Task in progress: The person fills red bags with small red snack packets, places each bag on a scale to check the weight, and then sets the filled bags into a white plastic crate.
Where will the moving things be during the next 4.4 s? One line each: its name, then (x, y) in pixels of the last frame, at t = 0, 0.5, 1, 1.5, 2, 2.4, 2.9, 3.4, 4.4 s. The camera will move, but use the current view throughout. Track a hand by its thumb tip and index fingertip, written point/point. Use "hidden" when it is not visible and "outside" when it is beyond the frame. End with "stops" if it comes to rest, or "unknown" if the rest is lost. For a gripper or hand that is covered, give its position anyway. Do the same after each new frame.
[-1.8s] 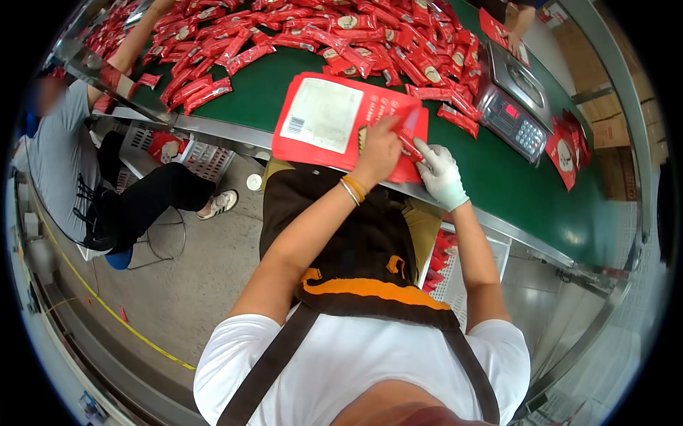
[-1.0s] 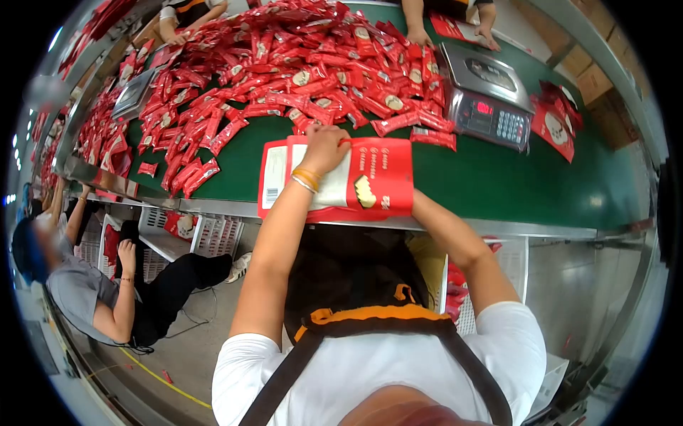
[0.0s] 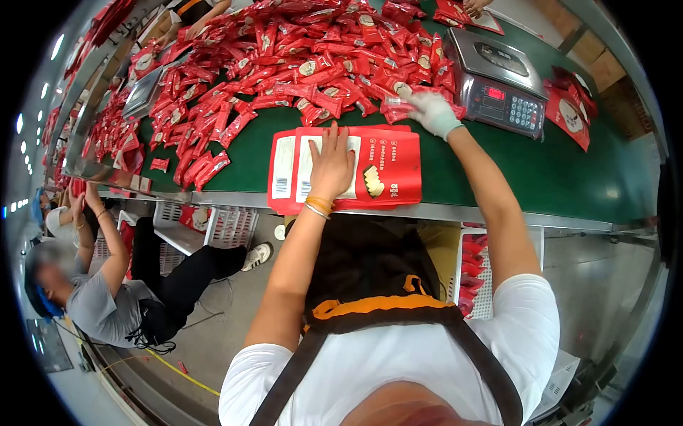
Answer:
red snack bag: (568, 115) (568, 115) (568, 115) (568, 115) (568, 115) (568, 121) (568, 183) (536, 186) (563, 192)
small red snack packets: (411, 106) (455, 156) hidden hidden hidden hidden hidden hidden hidden
left hand: (351, 150)/(342, 126) (350, 148)/(341, 127) (356, 147)/(345, 122) (358, 154)/(352, 132) (359, 158)/(358, 134) (362, 156)/(358, 135) (360, 156)/(355, 134) (363, 156)/(352, 133) (366, 157)/(355, 133)
right hand: (412, 112)/(406, 92) (459, 173)/(460, 142) (367, 176)/(354, 165) (509, 131)/(509, 126) (572, 138)/(565, 142) (569, 131)/(566, 133) (547, 193)/(541, 195) (545, 220)/(538, 218) (601, 201)/(598, 197)

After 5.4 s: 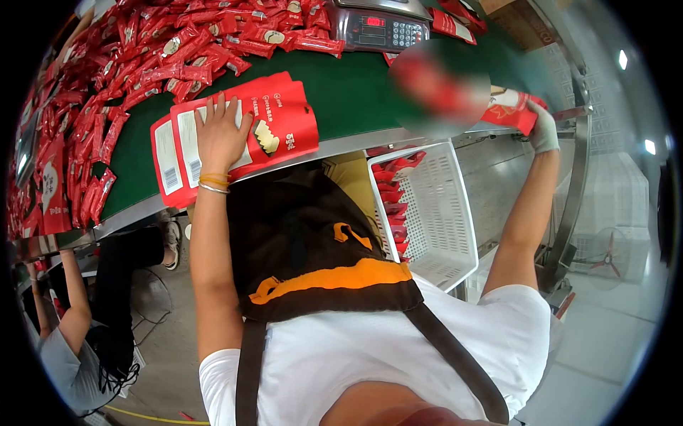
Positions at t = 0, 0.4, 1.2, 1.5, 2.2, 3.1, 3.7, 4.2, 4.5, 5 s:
red snack bag: (493, 104) (481, 86) (478, 96) stops
small red snack packets: hidden hidden (417, 84) (415, 88) (323, 106) hidden hidden hidden hidden hidden
small red snack packet: (318, 45) (318, 45) (318, 45) (318, 45) (318, 45) (318, 45) (318, 45) (306, 54) (327, 107) hidden
left hand: (247, 112)/(231, 95) (246, 112)/(231, 94) (238, 111)/(233, 95) (238, 111)/(233, 95) (236, 111)/(227, 88) (238, 114)/(230, 91) (242, 112)/(227, 88) (238, 110)/(220, 89) (233, 107)/(215, 88) (236, 109)/(220, 93)
right hand: (529, 96)/(522, 95) (523, 112)/(514, 102) (462, 90)/(491, 97) (423, 83)/(424, 67) (345, 118)/(331, 96) (274, 121)/(256, 116) (276, 133)/(260, 122) (322, 63)/(324, 49) (340, 106)/(332, 92) (264, 51)/(269, 33)

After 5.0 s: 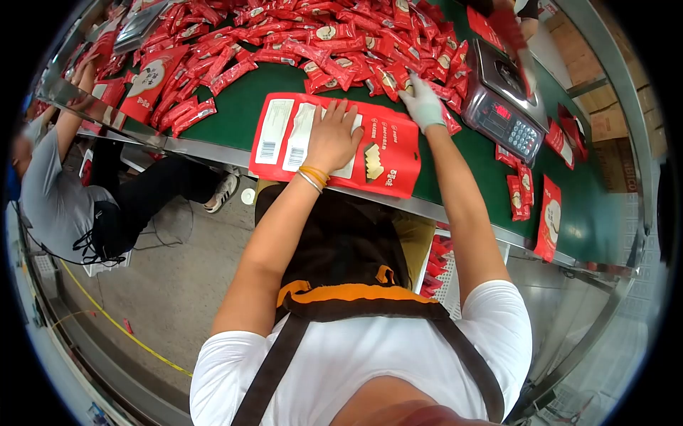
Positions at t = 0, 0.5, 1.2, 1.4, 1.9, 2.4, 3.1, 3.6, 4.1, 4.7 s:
red snack bag: (354, 144) (351, 144) (348, 144) (354, 145) (410, 115) (528, 92) (531, 102) (535, 95) (498, 319) (458, 275)
small red snack packets: (403, 82) (431, 170) hidden hidden hidden hidden hidden hidden hidden hidden
left hand: (360, 126)/(352, 103) (360, 127)/(352, 104) (366, 125)/(357, 105) (378, 115)/(372, 110) (442, 109)/(447, 97) unknown
right hand: (404, 88)/(414, 74) (433, 169)/(435, 159) (376, 135)/(373, 122) (378, 140)/(374, 131) (441, 125)/(445, 110) (548, 115)/(530, 109) (516, 184)/(502, 175) (541, 107)/(544, 104) (518, 324)/(519, 320) (460, 274)/(458, 275)

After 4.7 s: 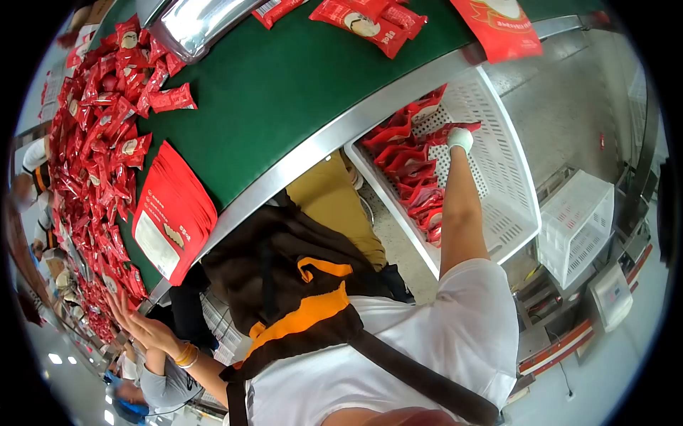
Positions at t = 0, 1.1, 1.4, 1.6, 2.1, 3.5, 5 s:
red snack bag: (499, 23) (463, 13) (248, 172) (206, 203) (143, 324) (164, 224) (187, 203)
small red snack packets: hidden (174, 100) (174, 100) (174, 100) (174, 100) (165, 179) hidden
left hand: (129, 312)/(119, 289) (171, 237)/(156, 215) (104, 301)/(97, 264) (131, 320)/(109, 302) (135, 368)/(121, 359) (138, 220)/(145, 222) (150, 229)/(130, 220)
right hand: (450, 130)/(451, 131) (555, 170)/(554, 141) (381, 172)/(343, 142) (281, 189)/(245, 182) (188, 227)/(193, 223) (180, 196)/(149, 168) (184, 223)/(184, 216)

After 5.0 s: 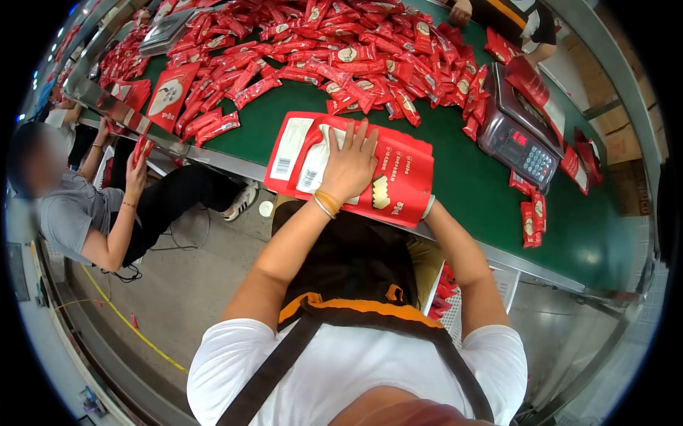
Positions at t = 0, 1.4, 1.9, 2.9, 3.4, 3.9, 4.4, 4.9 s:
small red snack packets: hidden (457, 149) (444, 214) hidden hidden hidden hidden hidden
small red snack packet: hidden hidden hidden (402, 76) (416, 83) (466, 163) (469, 173) (469, 173)
small red snack packets: (530, 224) (530, 224) (530, 224) (530, 224) (530, 224) (530, 224) (529, 221) (480, 215)
right hand: (378, 184)/(375, 179) (458, 167)/(466, 143) (455, 224)/(444, 199) (440, 155)/(437, 155) (419, 90)/(424, 78) (463, 182)/(468, 166) (539, 216)/(549, 206) (484, 234)/(491, 212)

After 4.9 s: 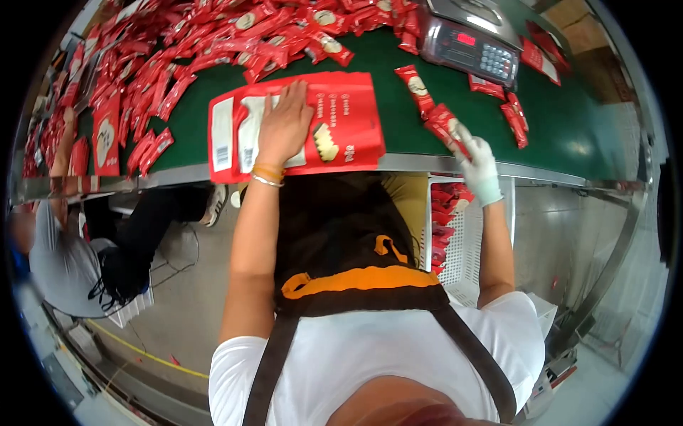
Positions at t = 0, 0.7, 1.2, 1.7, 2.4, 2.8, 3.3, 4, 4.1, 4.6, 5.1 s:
red snack bag: (307, 126) (301, 125) (308, 126) hidden hidden (300, 128) (288, 128) (311, 115) (320, 96) (491, 9) (438, 17)
small red snack packet: (415, 89) (415, 89) (415, 89) (415, 89) (415, 90) (387, 125) hidden hidden hidden hidden hidden
small red snack packet: (487, 86) (487, 86) (487, 86) (478, 86) (431, 82) (440, 92) stops
right hand: (458, 149)/(458, 123) (325, 122)/(315, 109) (411, 93)/(406, 86) (477, 89)/(483, 82) (426, 90)/(439, 73) (387, 132)/(383, 119) (322, 115)/(314, 109) (387, 80)/(380, 66) (362, 97)/(357, 76) (509, 32)/(494, 30) (505, 120)/(495, 113)

